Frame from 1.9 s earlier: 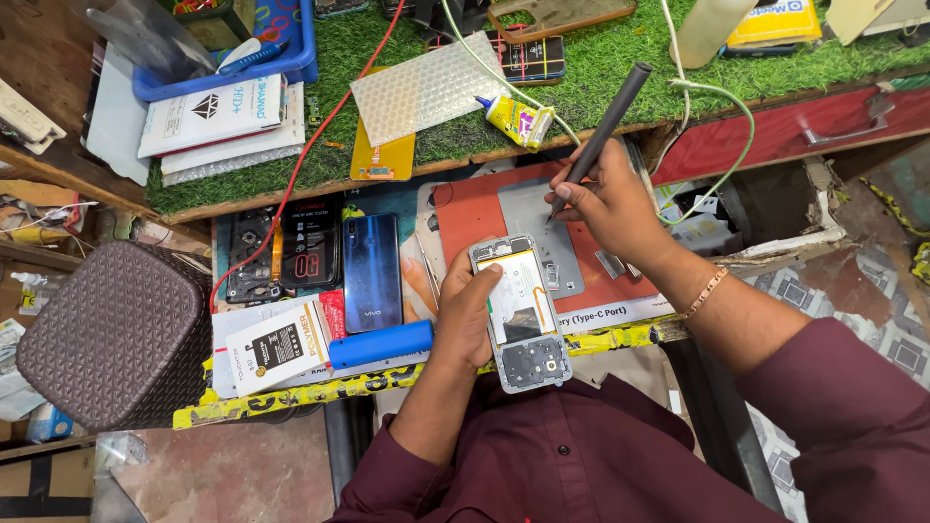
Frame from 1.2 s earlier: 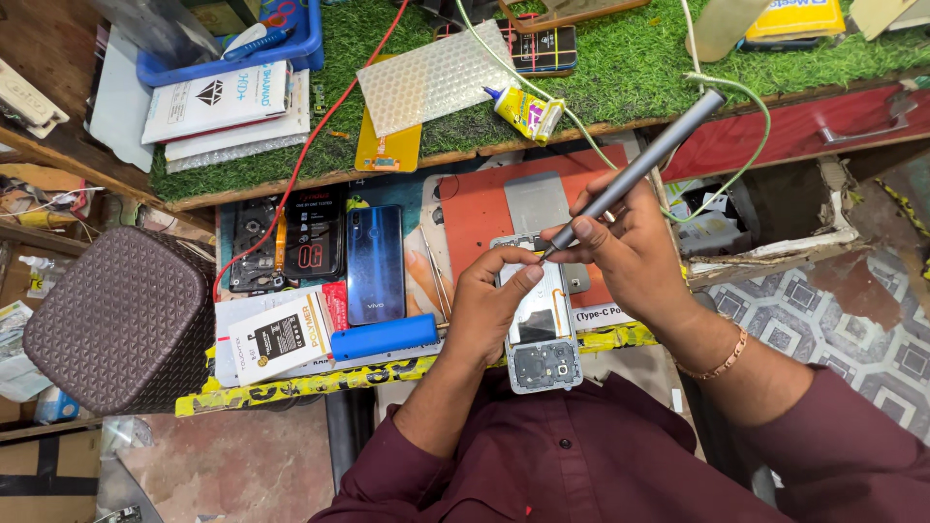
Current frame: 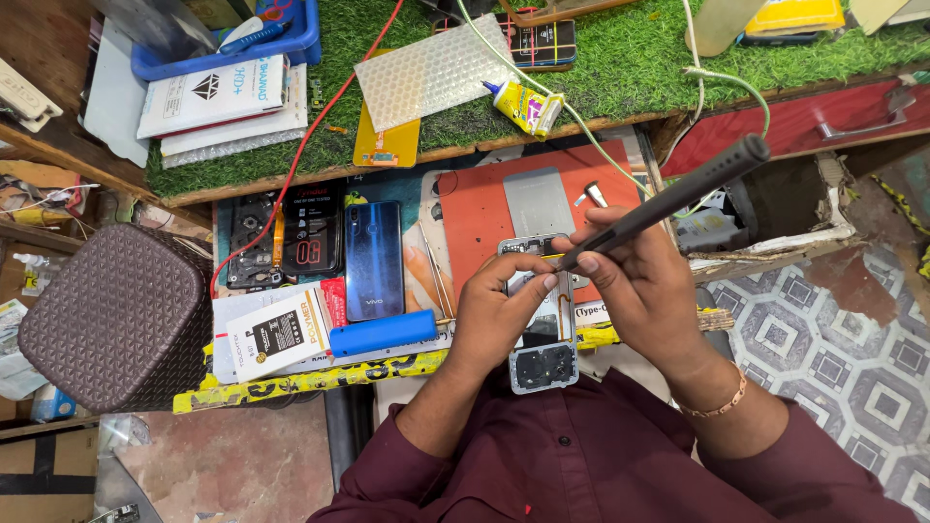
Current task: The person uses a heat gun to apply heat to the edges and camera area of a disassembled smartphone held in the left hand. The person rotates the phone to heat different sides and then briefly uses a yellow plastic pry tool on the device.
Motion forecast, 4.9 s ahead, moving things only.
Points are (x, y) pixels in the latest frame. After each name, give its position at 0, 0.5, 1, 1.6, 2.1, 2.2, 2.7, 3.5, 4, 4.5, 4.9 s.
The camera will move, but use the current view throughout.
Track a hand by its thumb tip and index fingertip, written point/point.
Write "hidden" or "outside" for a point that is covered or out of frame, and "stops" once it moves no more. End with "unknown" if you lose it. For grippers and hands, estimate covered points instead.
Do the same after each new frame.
dark gray pen-shaped electric screwdriver: (661, 206) (673, 202) (701, 214) (692, 211) (698, 207) (699, 204) (694, 200) (572, 229) (571, 251) (561, 258) (619, 213)
left hand: (553, 281)/(549, 271) (558, 287)/(553, 253) (552, 288)/(545, 237) (550, 288)/(543, 236) (548, 288)/(541, 235) (547, 285)/(541, 235) (548, 285)/(542, 236) (552, 288)/(548, 240) (552, 285)/(549, 248) (552, 292)/(546, 241) (552, 291)/(546, 236)
right hand: (587, 257)/(595, 216) (598, 249)/(610, 216) (613, 236)/(637, 208) (608, 235)/(629, 205) (615, 228)/(633, 203) (621, 227)/(636, 201) (616, 226)/(634, 200) (564, 251)/(571, 241) (574, 253)/(569, 237) (567, 267)/(565, 247) (579, 241)/(586, 236)

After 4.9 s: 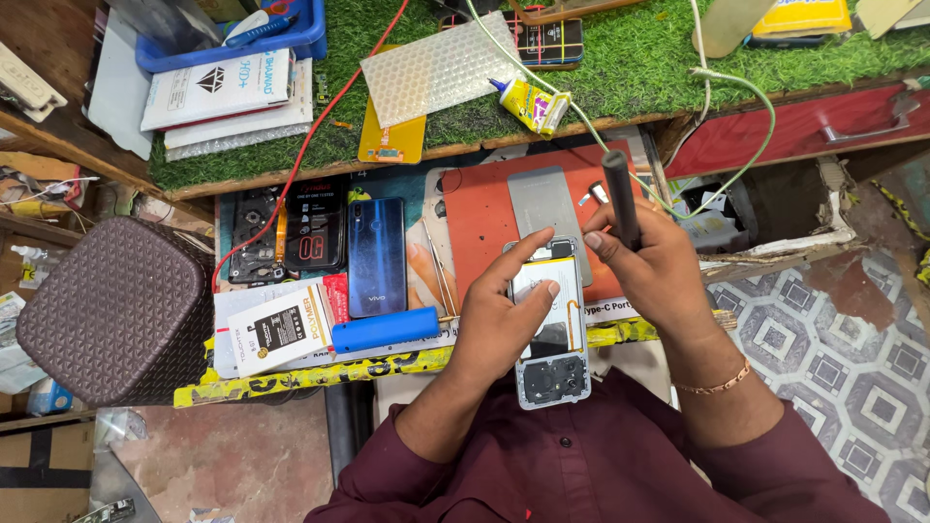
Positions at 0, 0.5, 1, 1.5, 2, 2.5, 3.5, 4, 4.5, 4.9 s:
opened smartphone with exposed white battery: (549, 324) (552, 325) (553, 325) (552, 325) (535, 321) (502, 307) (520, 311) (525, 312) stops
dark gray pen-shaped electric screwdriver: (625, 211) (614, 225) (611, 232) (605, 209) (566, 222) (564, 225) (577, 219) (564, 237) (567, 233) (561, 239)
left hand: (556, 288)/(551, 232) (558, 290)/(554, 233) (561, 290)/(557, 230) (559, 292)/(560, 234) (542, 288)/(540, 237) (502, 269)/(492, 219) (525, 274)/(517, 222) (530, 275)/(521, 221) stops
right hand: (583, 238)/(590, 233) (579, 248)/(587, 241) (579, 251)/(584, 237) (580, 249)/(587, 233) (556, 247)/(549, 241) (565, 245)/(565, 236) (554, 240)/(551, 230) (568, 252)/(550, 234) (559, 249)/(551, 231) (567, 252)/(548, 229)

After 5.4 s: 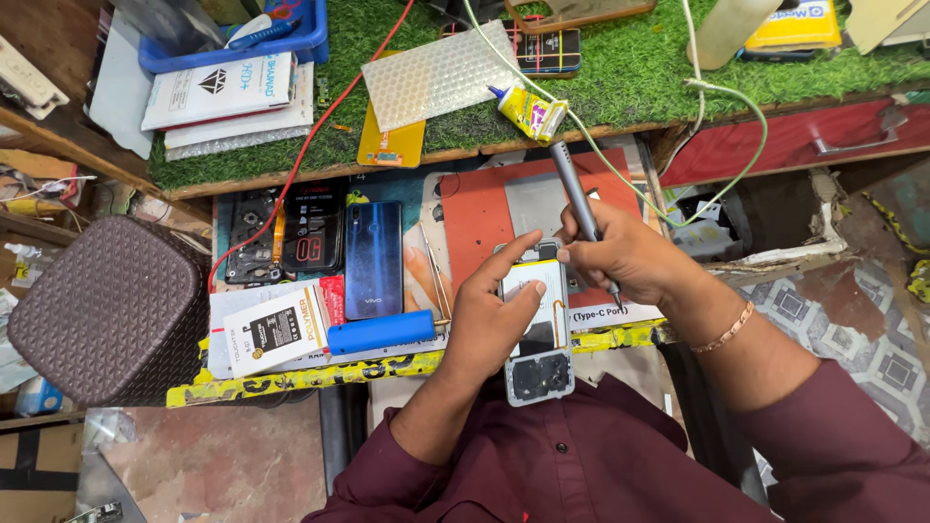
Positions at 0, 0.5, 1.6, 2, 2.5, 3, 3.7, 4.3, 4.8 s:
dark gray pen-shaped electric screwdriver: (584, 218) (591, 188) (652, 158) (626, 192) (625, 191) (623, 193) (648, 180) (639, 185) (621, 200)
right hand: (561, 254)/(569, 236) (590, 206)/(574, 187) (596, 209)/(612, 167) (580, 231)/(590, 198) (579, 230)/(588, 202) (578, 231)/(587, 203) (592, 230)/(601, 185) (587, 230)/(593, 189) (576, 237)/(581, 204)

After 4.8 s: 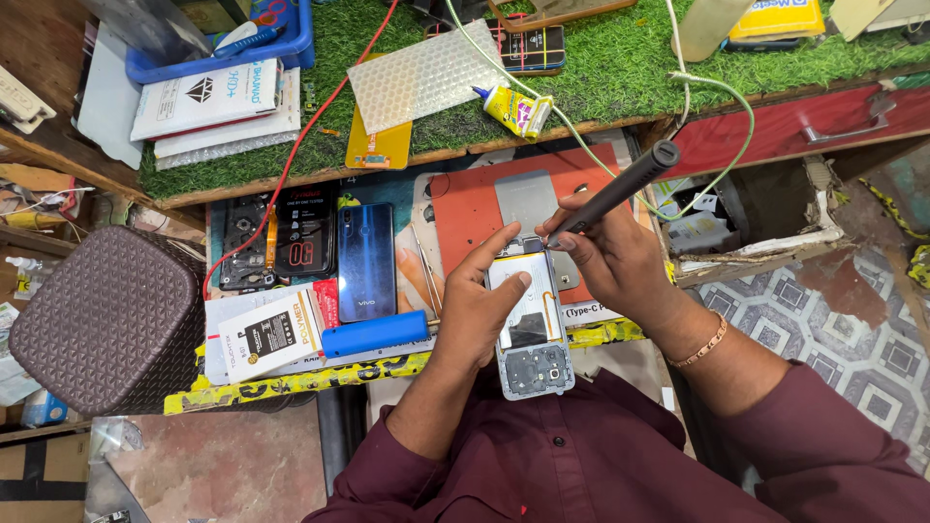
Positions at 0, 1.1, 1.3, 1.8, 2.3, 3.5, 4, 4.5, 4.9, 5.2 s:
opened smartphone with exposed white battery: (527, 315) (529, 319) (538, 335) (497, 221) (494, 281) (504, 292) stops
dark gray pen-shaped electric screwdriver: (607, 198) (626, 169) (584, 200) (618, 179) (624, 135) (592, 148) (596, 148) (594, 150) (585, 165) (565, 199)
left hand: (530, 279)/(520, 227) (527, 286)/(521, 220) (525, 314)/(528, 214) (360, 239)/(457, 186) (491, 269)/(487, 223) (505, 266)/(446, 208) (511, 270)/(463, 212) stops
right hand: (565, 236)/(568, 203) (579, 223)/(580, 194) (567, 236)/(570, 228) (582, 208)/(593, 195) (598, 181)/(600, 157) (557, 195)/(570, 176) (557, 192)/(566, 172) (552, 199)/(564, 177) (543, 218)/(551, 191) (531, 242)/(540, 218)

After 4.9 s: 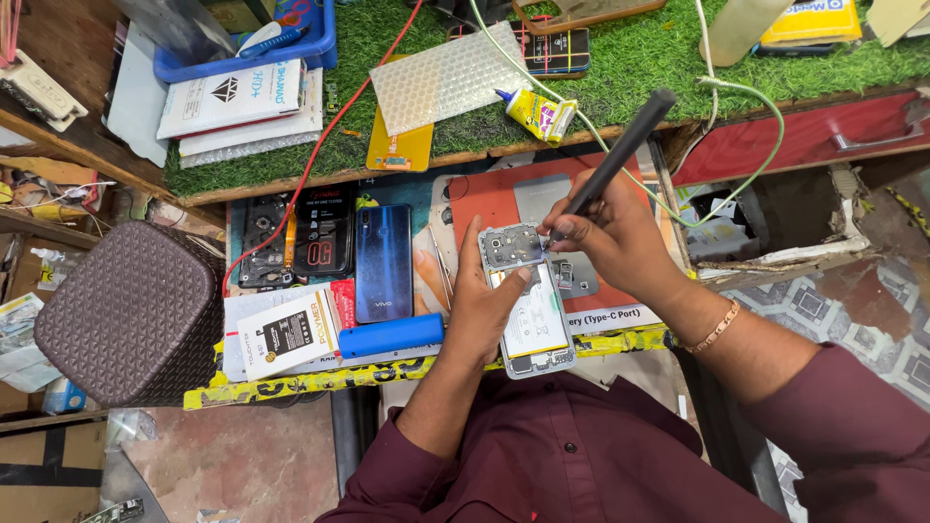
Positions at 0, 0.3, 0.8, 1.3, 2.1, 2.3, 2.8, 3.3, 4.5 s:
dark gray pen-shaped electric screwdriver: (606, 170) (585, 204) (591, 198) (594, 196) (599, 165) (613, 161) (638, 155) (636, 157) (605, 180)
right hand: (562, 223)/(570, 195) (549, 246)/(559, 223) (551, 246)/(556, 223) (553, 246)/(558, 222) (563, 213)/(572, 201) (573, 206)/(583, 193) (594, 185)/(599, 176) (587, 188)/(595, 183) (561, 229)/(567, 202)

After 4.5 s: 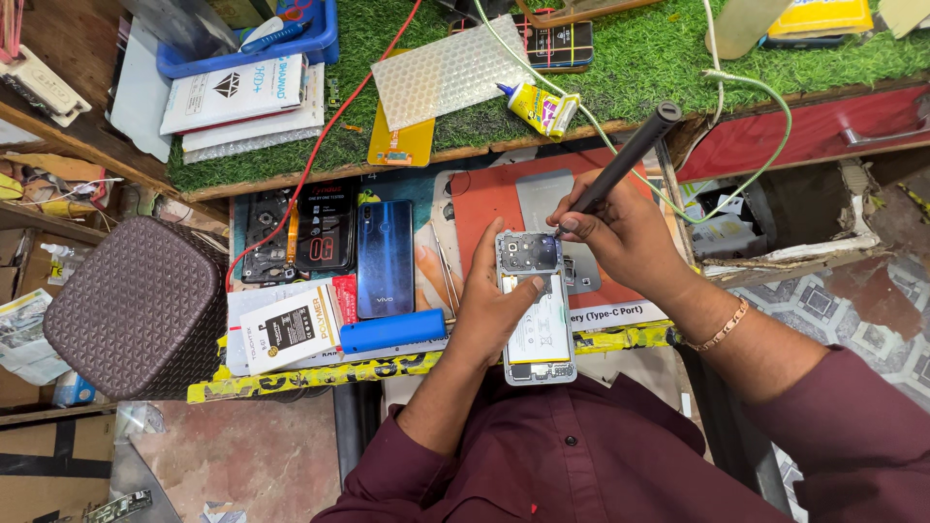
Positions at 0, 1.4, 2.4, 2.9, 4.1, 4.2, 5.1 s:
opened smartphone with exposed white battery: (535, 308) (509, 286) (523, 291) (530, 291) (533, 296) (534, 296) (541, 304)
dark gray pen-shaped electric screwdriver: (613, 173) (605, 162) (635, 152) (627, 164) (625, 175) (625, 175) (640, 181)
left hand: (541, 283)/(504, 220) (498, 260)/(460, 211) (535, 263)/(527, 232) (544, 266)/(542, 257) (542, 273)/(542, 263) (545, 276)/(544, 262) (538, 277)/(501, 212)
right hand: (568, 223)/(574, 196) (565, 209)/(577, 191) (586, 196)/(592, 183) (580, 215)/(582, 196) (572, 231)/(573, 209) (573, 232)/(572, 212) (572, 223)/(585, 194)

